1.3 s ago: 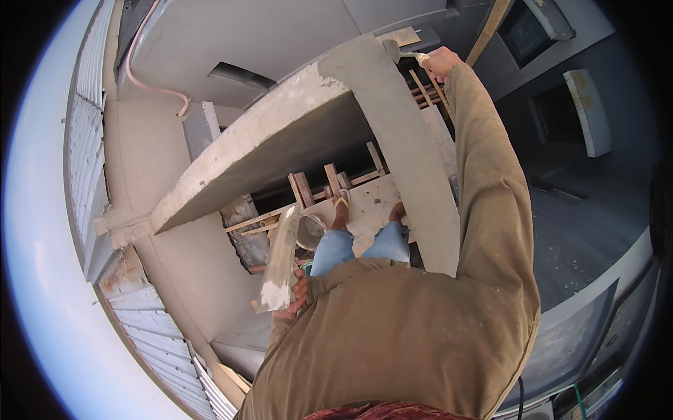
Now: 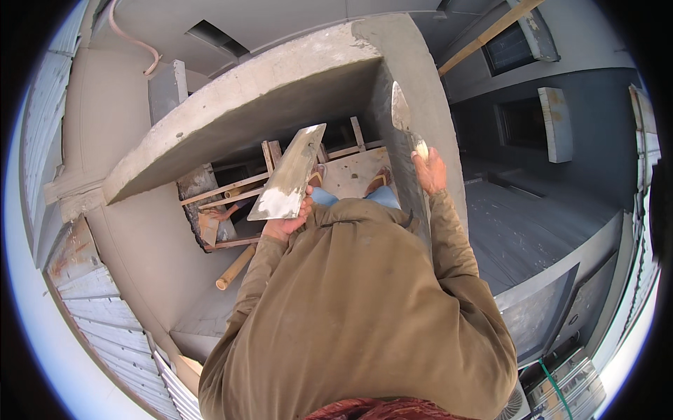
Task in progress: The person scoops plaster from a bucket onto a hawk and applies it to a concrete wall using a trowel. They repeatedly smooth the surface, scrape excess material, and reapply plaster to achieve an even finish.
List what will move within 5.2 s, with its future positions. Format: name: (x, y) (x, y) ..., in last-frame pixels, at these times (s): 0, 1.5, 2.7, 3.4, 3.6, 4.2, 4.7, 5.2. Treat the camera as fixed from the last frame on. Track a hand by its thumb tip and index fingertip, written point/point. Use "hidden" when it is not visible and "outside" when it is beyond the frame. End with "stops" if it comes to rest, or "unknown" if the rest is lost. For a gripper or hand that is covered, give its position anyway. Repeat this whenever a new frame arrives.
pointed steel trowel: (405, 121) (372, 159) (396, 117) (400, 140) (405, 153) (409, 173) (416, 201) (421, 246)
rectangular plastering hawk: (289, 174) (289, 169) (246, 192) (252, 181) (254, 180) (263, 168) (276, 159) (287, 154)
left hand: (284, 183)/(304, 183) (274, 174)/(293, 178) (233, 192)/(260, 197) (242, 182)/(269, 186) (243, 183)/(270, 188) (253, 166)/(278, 174) (268, 160)/(292, 170) (279, 155)/(299, 167)
right hand: (413, 155)/(425, 156) (363, 193)/(378, 189) (381, 131)/(392, 134) (385, 161)/(395, 164) (390, 173)/(400, 176) (393, 192)/(401, 195) (399, 226)/(407, 229) (408, 266)/(414, 268)

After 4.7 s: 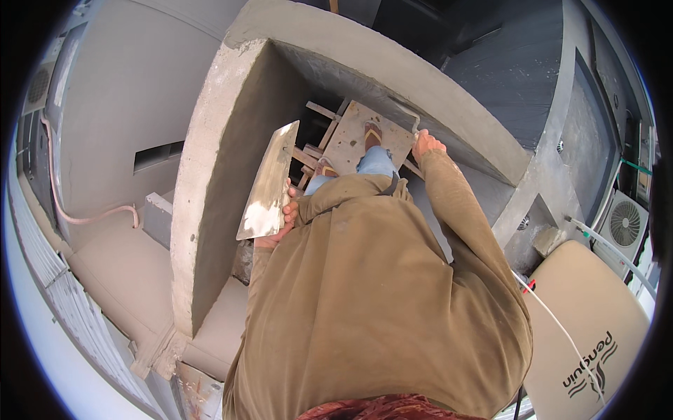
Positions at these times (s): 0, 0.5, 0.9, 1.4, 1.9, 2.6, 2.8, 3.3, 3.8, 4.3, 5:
pointed steel trowel: (409, 113) (449, 144) (461, 150) (376, 111) (347, 112) (313, 106) (304, 145) (317, 192) (333, 201) (312, 206) (310, 165)
rectangular plastering hawk: (268, 184) (273, 172) (273, 168) (295, 152) (291, 173) (288, 185) (289, 188) (303, 270) (380, 261) (390, 255) (368, 254)
plaster-coated orange bucket: hidden hidden hidden hidden hidden hidden hidden (317, 213) (317, 213) (318, 214) (304, 188)
left hand: (264, 190)/(288, 180) (268, 179)/(292, 172) (268, 175)/(292, 170) (288, 157)/(315, 158) (270, 188)/(289, 180) (276, 203)/(283, 189) (281, 210)/(287, 195) (302, 276)/(308, 258) (391, 254)/(389, 250) (397, 251)/(399, 250) (377, 248)/(381, 246)
right hand: (416, 144)/(425, 141) (455, 169)/(461, 166) (469, 175)/(475, 172) (391, 149)/(403, 141) (385, 132)/(384, 120) (353, 110)/(347, 101) (343, 135)/(331, 130) (338, 175)/(328, 171) (347, 191)/(343, 188) (318, 206)/(311, 203) (321, 183)/(321, 176)

